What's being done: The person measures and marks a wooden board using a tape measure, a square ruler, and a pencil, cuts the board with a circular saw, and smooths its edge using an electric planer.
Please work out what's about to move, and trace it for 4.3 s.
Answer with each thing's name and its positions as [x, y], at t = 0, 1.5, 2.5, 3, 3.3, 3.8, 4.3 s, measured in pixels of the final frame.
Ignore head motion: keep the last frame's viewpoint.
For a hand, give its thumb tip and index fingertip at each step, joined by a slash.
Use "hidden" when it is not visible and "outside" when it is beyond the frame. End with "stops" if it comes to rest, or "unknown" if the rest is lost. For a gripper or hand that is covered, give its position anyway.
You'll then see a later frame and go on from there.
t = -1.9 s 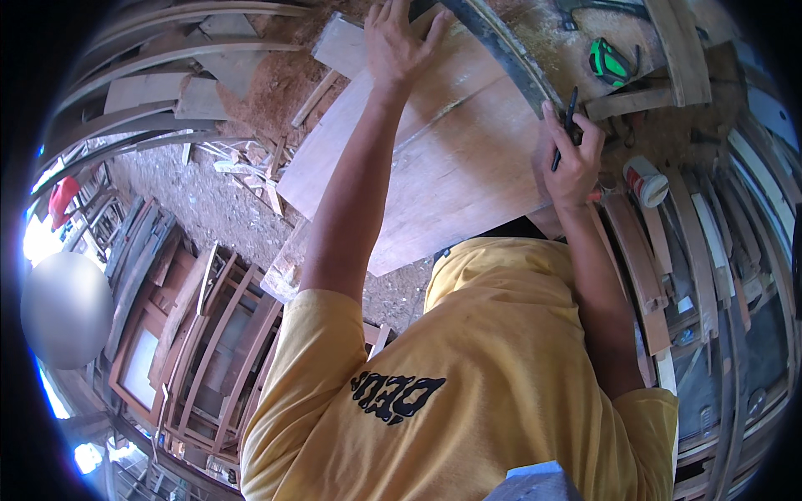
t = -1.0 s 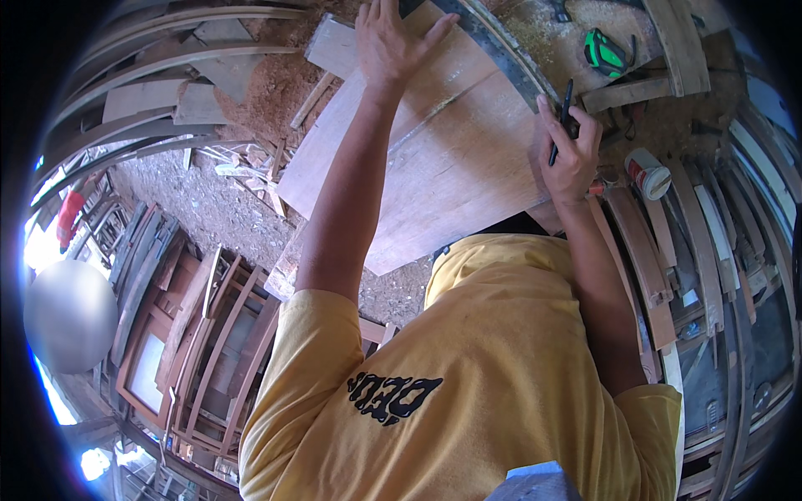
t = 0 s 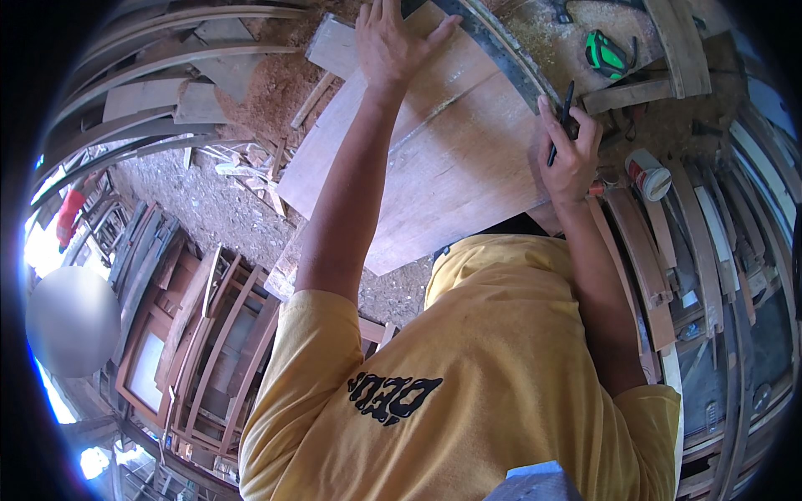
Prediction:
black pencil: [561, 123] [562, 121] [562, 73] outside outside [529, 38] [569, 103]
right hand: [548, 127]/[539, 100] [551, 128]/[541, 100] [555, 69]/[554, 62] outside outside [521, 39]/[522, 28] [565, 103]/[563, 92]

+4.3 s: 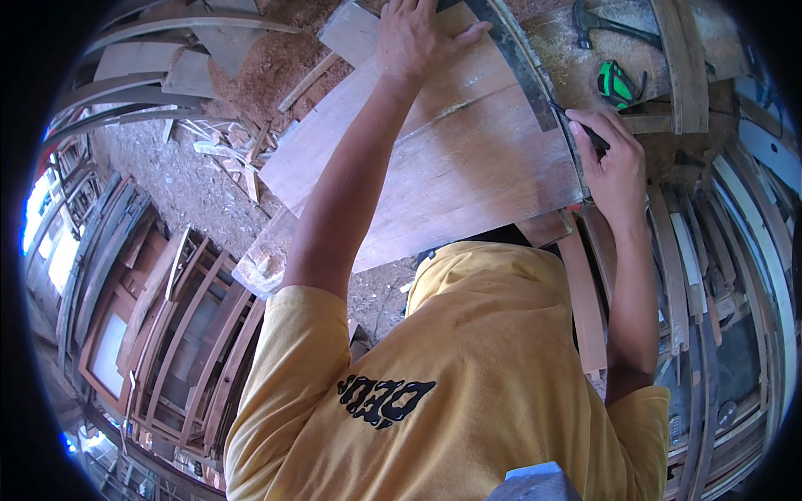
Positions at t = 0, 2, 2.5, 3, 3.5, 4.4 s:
wide wooden board: [430, 147] [430, 147] [430, 147] [435, 127] [416, 143] [367, 402]
metal try square: [514, 53] [272, 225] [524, 109] [739, 71] [736, 99] [736, 99]
left hand: [486, 24]/outside [288, 256]/[291, 260] [472, 106]/[455, 78] [465, 157]/[429, 133] [421, 209]/[426, 204] [346, 309]/[327, 264]
right hand: [577, 124]/[577, 113] [727, 191]/[748, 150] [550, 163]/[559, 118] [730, 74]/[728, 70] [479, 30]/[488, 6] [401, 478]/[390, 491]

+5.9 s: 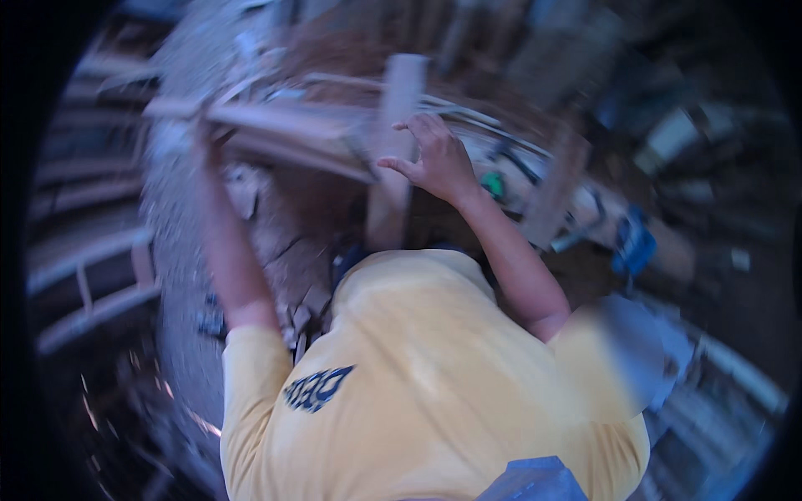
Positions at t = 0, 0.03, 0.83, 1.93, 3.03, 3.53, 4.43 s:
wide wooden board: [282, 135] [276, 135] [280, 136] [299, 123] [305, 126] [306, 126] [300, 130]
blue electric planer: [633, 244] [633, 244] [621, 259] [417, 129] [322, 77] [387, 132] [344, 116]
left hand: [203, 106]/[208, 104] [196, 109]/[200, 109] [194, 102]/[194, 108] [220, 83]/[238, 84] [217, 93]/[236, 94] [218, 87]/[237, 91] [221, 80]/[239, 86]
right hand: [401, 152]/[416, 124] [419, 154]/[433, 124] [641, 241]/[636, 248] [475, 135]/[499, 91] [343, 51]/[354, 18] [445, 121]/[435, 80] [385, 95]/[382, 59]

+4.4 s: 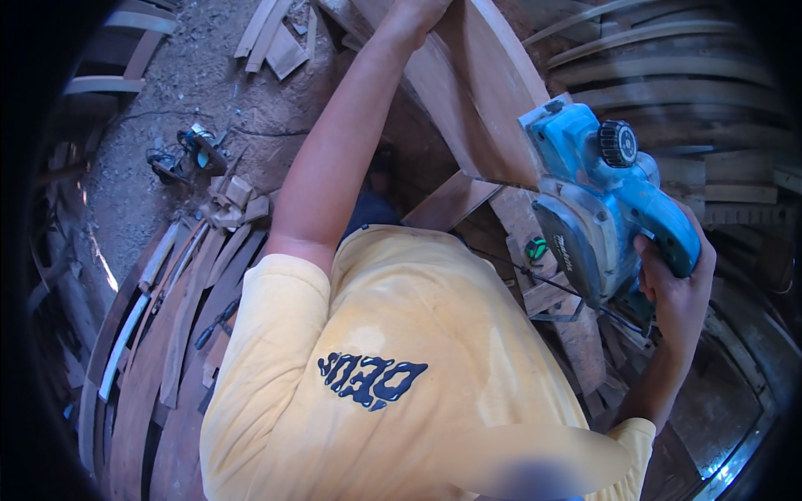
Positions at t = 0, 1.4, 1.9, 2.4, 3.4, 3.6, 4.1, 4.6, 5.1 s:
wide wooden board: [474, 88] [453, 47] outside outside outside outside [449, 63] [460, 69] [462, 63]
blue electric planer: [601, 203] [597, 342] [611, 325] [610, 309] [599, 311] [597, 314] [615, 323] [617, 261] [605, 215]
left hand: outside [510, 123]/[495, 72] outside outside outside outside [512, 140]/[488, 96] [538, 158]/[498, 109] [556, 164]/[504, 113]
right hand: [640, 238]/[654, 202] [612, 346]/[612, 343] [619, 337]/[623, 329] [616, 323]/[621, 311] [614, 321]/[610, 320] [611, 322]/[607, 321] [634, 341]/[632, 339] [650, 306]/[670, 273] [641, 261]/[654, 213]

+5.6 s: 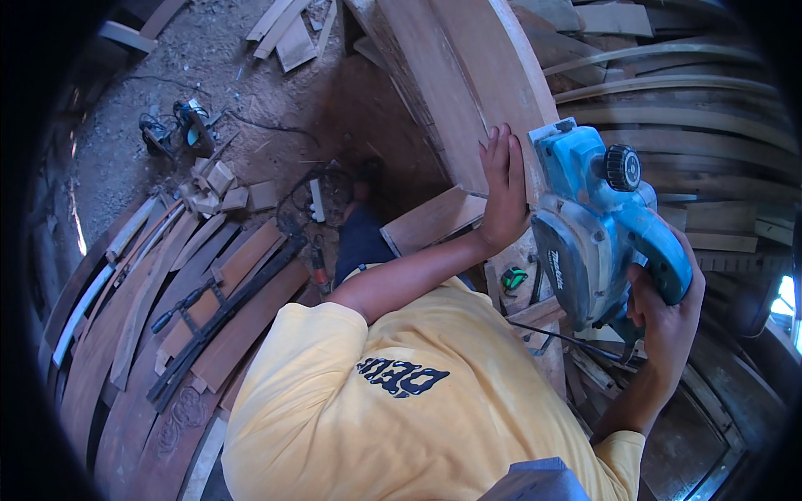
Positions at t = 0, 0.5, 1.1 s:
blue electric planer: [599, 223] [595, 179] [638, 293]
left hand: [556, 195]/[512, 136] [542, 188]/[509, 138] [531, 188]/[509, 128]
right hand: [634, 268]/[652, 217] [637, 204]/[648, 164] [664, 328]/[661, 327]

